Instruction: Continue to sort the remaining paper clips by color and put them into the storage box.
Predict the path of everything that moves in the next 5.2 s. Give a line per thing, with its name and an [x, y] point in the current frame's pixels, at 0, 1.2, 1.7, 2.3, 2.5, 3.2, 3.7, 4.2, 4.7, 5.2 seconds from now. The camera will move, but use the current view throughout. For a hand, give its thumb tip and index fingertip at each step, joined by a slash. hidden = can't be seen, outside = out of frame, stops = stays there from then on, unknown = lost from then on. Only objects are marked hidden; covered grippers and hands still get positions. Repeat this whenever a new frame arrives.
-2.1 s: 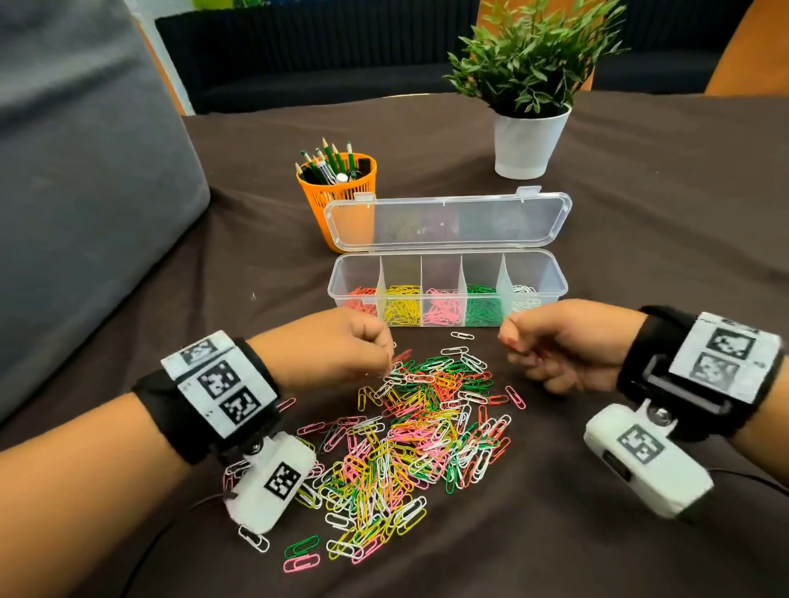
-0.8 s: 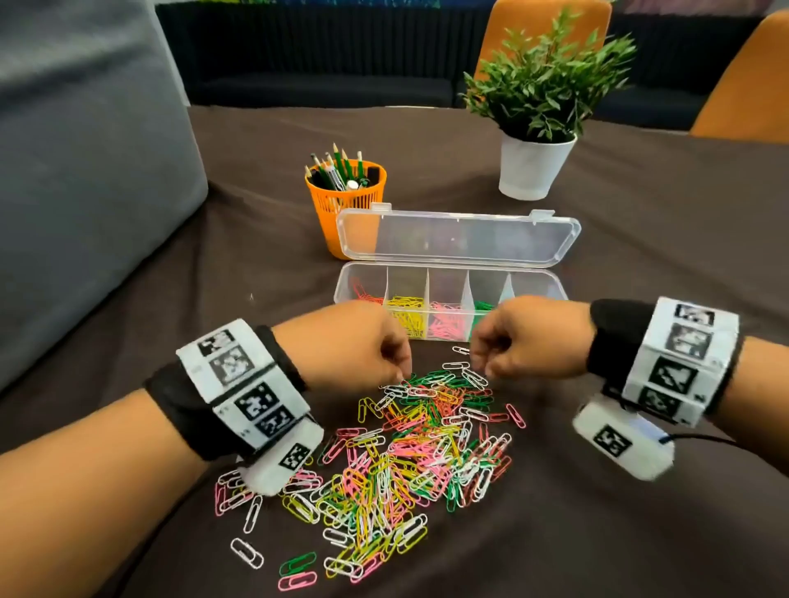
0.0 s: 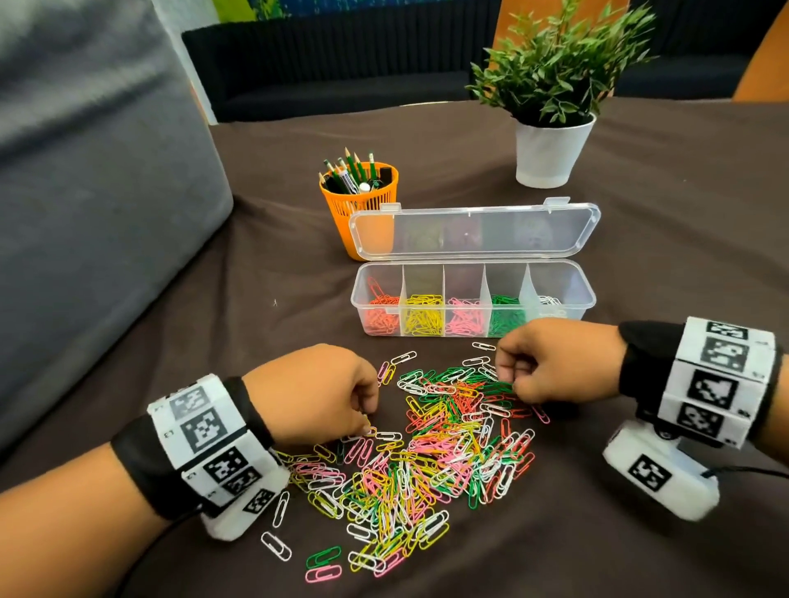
left hand: [375, 423]/[371, 407] [410, 419]/[398, 413] [423, 415]/[413, 403] [409, 401]/[407, 399] [417, 409]/[413, 399] [430, 350]/[424, 346] [430, 383]/[415, 385] [405, 338]/[388, 349] [331, 218]/[376, 255] [337, 198]/[386, 242]
right hand: [520, 388]/[508, 385] [531, 381]/[538, 373] [509, 410]/[520, 406] [507, 385]/[508, 379] [492, 393]/[499, 391] [507, 375]/[512, 371] [518, 402]/[530, 394] [514, 352]/[494, 324] [390, 190]/[392, 250] [381, 180]/[360, 252]

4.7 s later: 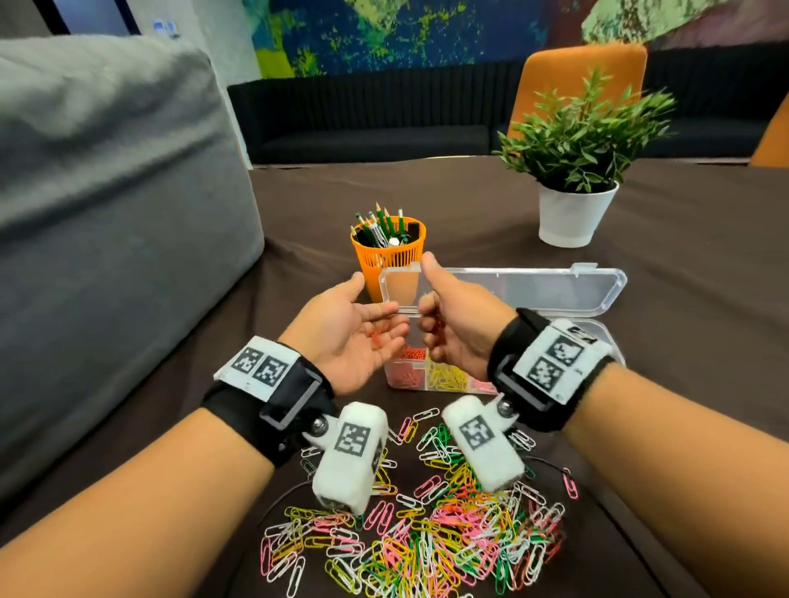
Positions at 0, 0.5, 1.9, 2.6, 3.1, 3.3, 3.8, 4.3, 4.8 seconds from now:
bunch of red paper clips: hidden hidden hidden [473, 422] [439, 400] hidden hidden hidden hidden
left hand: [363, 274]/[403, 310] [371, 257]/[414, 297] [448, 408]/[448, 407] [471, 430]/[460, 429] [475, 407]/[454, 392] [497, 434]/[472, 416] [492, 444]/[486, 446] [418, 341]/[403, 351] [406, 350]/[423, 346]
right hand: [423, 252]/[422, 308] [414, 242]/[389, 306] [478, 450]/[485, 441] [517, 442]/[504, 432] [526, 448]/[547, 430] [544, 439]/[560, 424] [504, 459]/[527, 448] [519, 456]/[526, 452] [556, 439]/[569, 452]

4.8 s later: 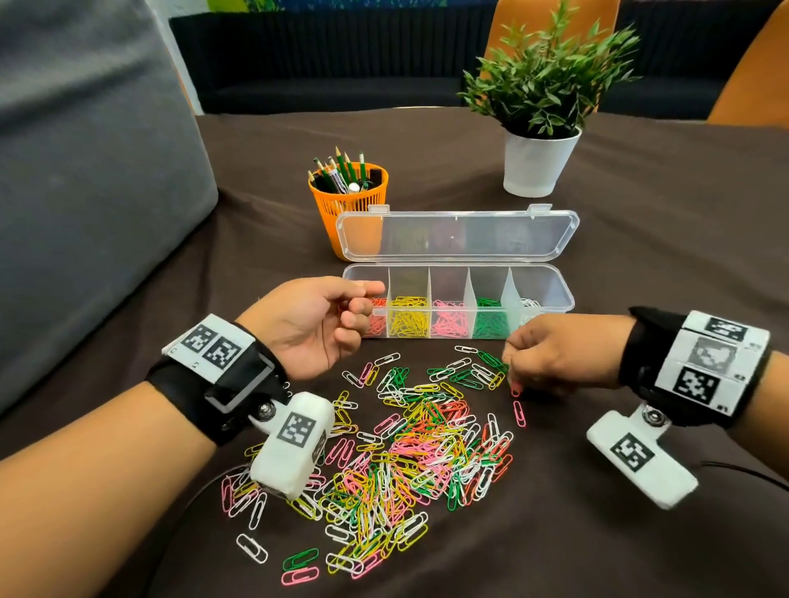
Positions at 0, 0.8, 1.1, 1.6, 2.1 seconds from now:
left hand: [365, 296]/[382, 291] [339, 193]/[352, 231] [332, 204]/[370, 245] [330, 470]/[332, 447] unknown
right hand: [509, 375]/[520, 386] [395, 209]/[402, 247] [351, 218]/[346, 249] [488, 388]/[468, 391] unknown

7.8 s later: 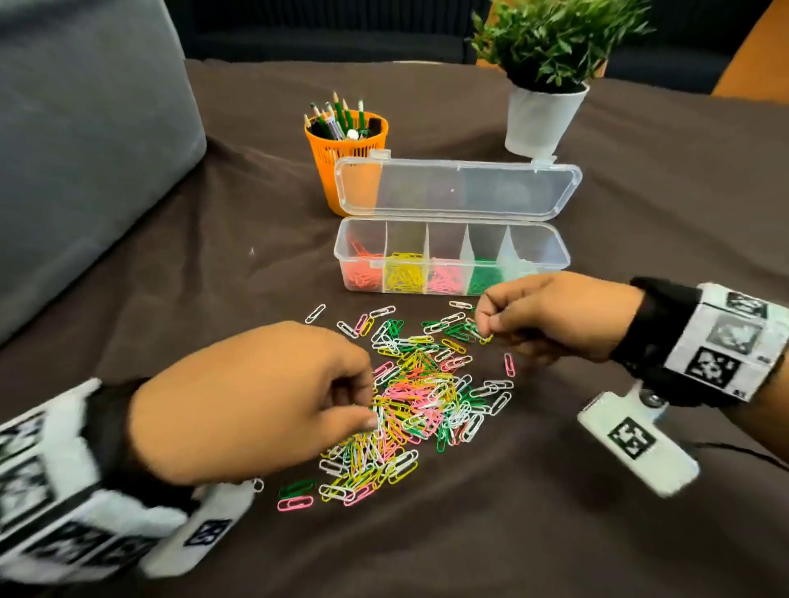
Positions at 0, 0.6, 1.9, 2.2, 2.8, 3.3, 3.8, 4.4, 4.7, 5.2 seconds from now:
bunch of white paper clips: hidden [275, 334] [269, 340] [277, 328] hidden hidden [236, 267] [511, 224] hidden hidden
white paper clip: [316, 313] [316, 313] [316, 313] [316, 313] [315, 316] [347, 295] hidden hidden hidden hidden
left hand: [386, 414]/[364, 406] [273, 375]/[264, 370] [283, 322]/[275, 319] [279, 326]/[264, 329] [264, 353]/[251, 348] [248, 399]/[227, 394] [249, 251]/[254, 251] [516, 183]/[535, 195] [549, 168]/[550, 195] [389, 298]/[391, 299]
right hand: [492, 331]/[486, 338] [360, 225]/[341, 220] [326, 317]/[346, 313] [321, 305]/[332, 308] [305, 301]/[303, 303] [329, 293]/[330, 300] [478, 162]/[505, 182] [560, 187]/[556, 196] [552, 182]/[537, 193] [531, 309]/[529, 306]

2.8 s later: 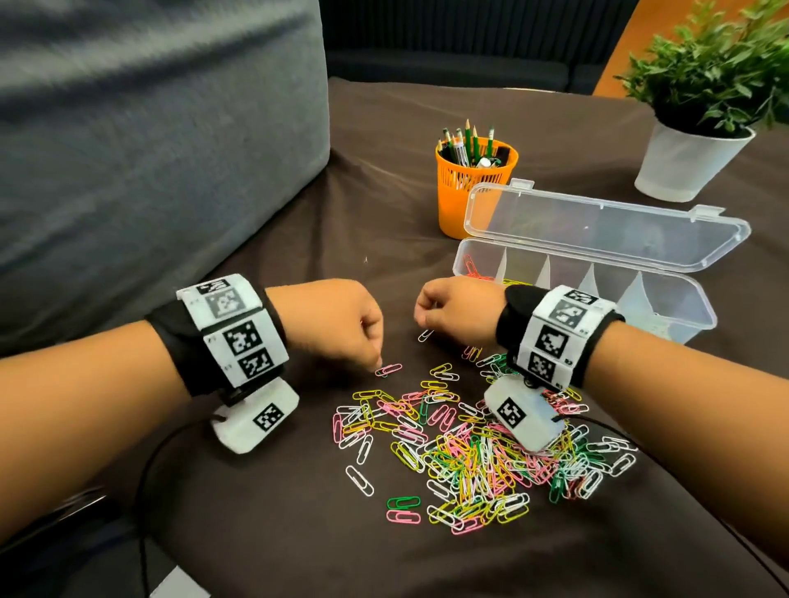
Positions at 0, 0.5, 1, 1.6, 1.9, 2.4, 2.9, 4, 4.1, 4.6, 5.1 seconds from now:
bunch of white paper clips: hidden hidden [383, 282] [655, 275] hidden hidden hidden hidden hidden hidden hidden
white paper clip: [425, 334] [465, 321] hidden hidden hidden hidden hidden hidden hidden hidden hidden
left hand: [382, 364]/[371, 356] [362, 405]/[345, 396] [391, 268]/[399, 269] [667, 232]/[691, 248] [713, 221]/[712, 251] [509, 331]/[509, 332] [560, 370]/[548, 354] [543, 332]/[559, 334] [545, 333]/[569, 348] [555, 368]/[543, 366] [559, 373]/[545, 363]
right hand: [420, 319]/[417, 320] [448, 316]/[450, 324] [634, 207]/[667, 232] [718, 242]/[715, 251] [711, 236]/[688, 245] [669, 371]/[668, 368] [584, 344]/[579, 349] [610, 353]/[619, 347] [639, 345]/[625, 337] [636, 373]/[629, 377] [592, 371]/[601, 370]

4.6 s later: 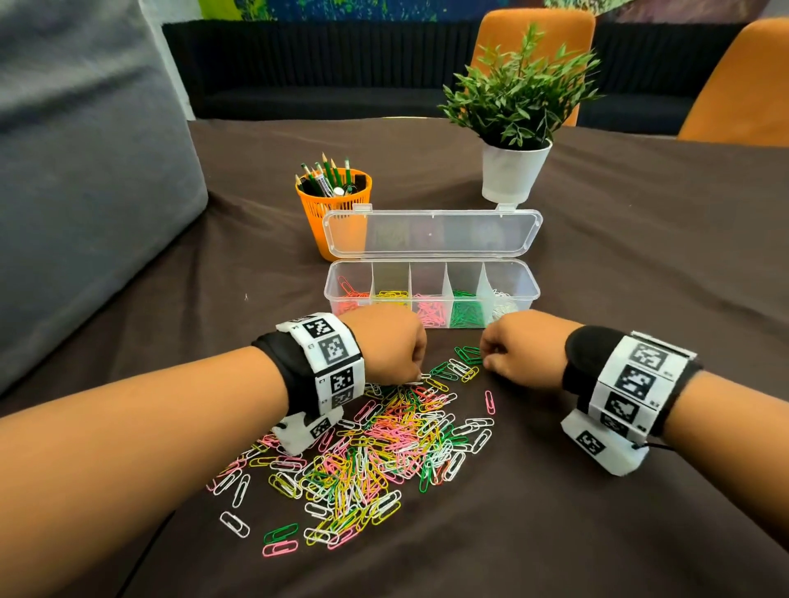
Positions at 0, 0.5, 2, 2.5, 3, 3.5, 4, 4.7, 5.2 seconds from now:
left hand: [420, 366]/[411, 367] [425, 371]/[415, 364] [421, 382]/[412, 379] [441, 272]/[429, 280] [500, 202]/[503, 236] [475, 367]/[472, 366] [466, 422]/[459, 417] [433, 419]/[421, 418] [419, 393]/[405, 399]
right hand: [487, 357]/[485, 361] [453, 363]/[460, 360] [469, 375]/[473, 371] [528, 272]/[534, 259] [517, 261]/[523, 255] [519, 383]/[500, 386] [499, 426]/[499, 421] [488, 438]/[487, 430] [485, 384]/[474, 388]

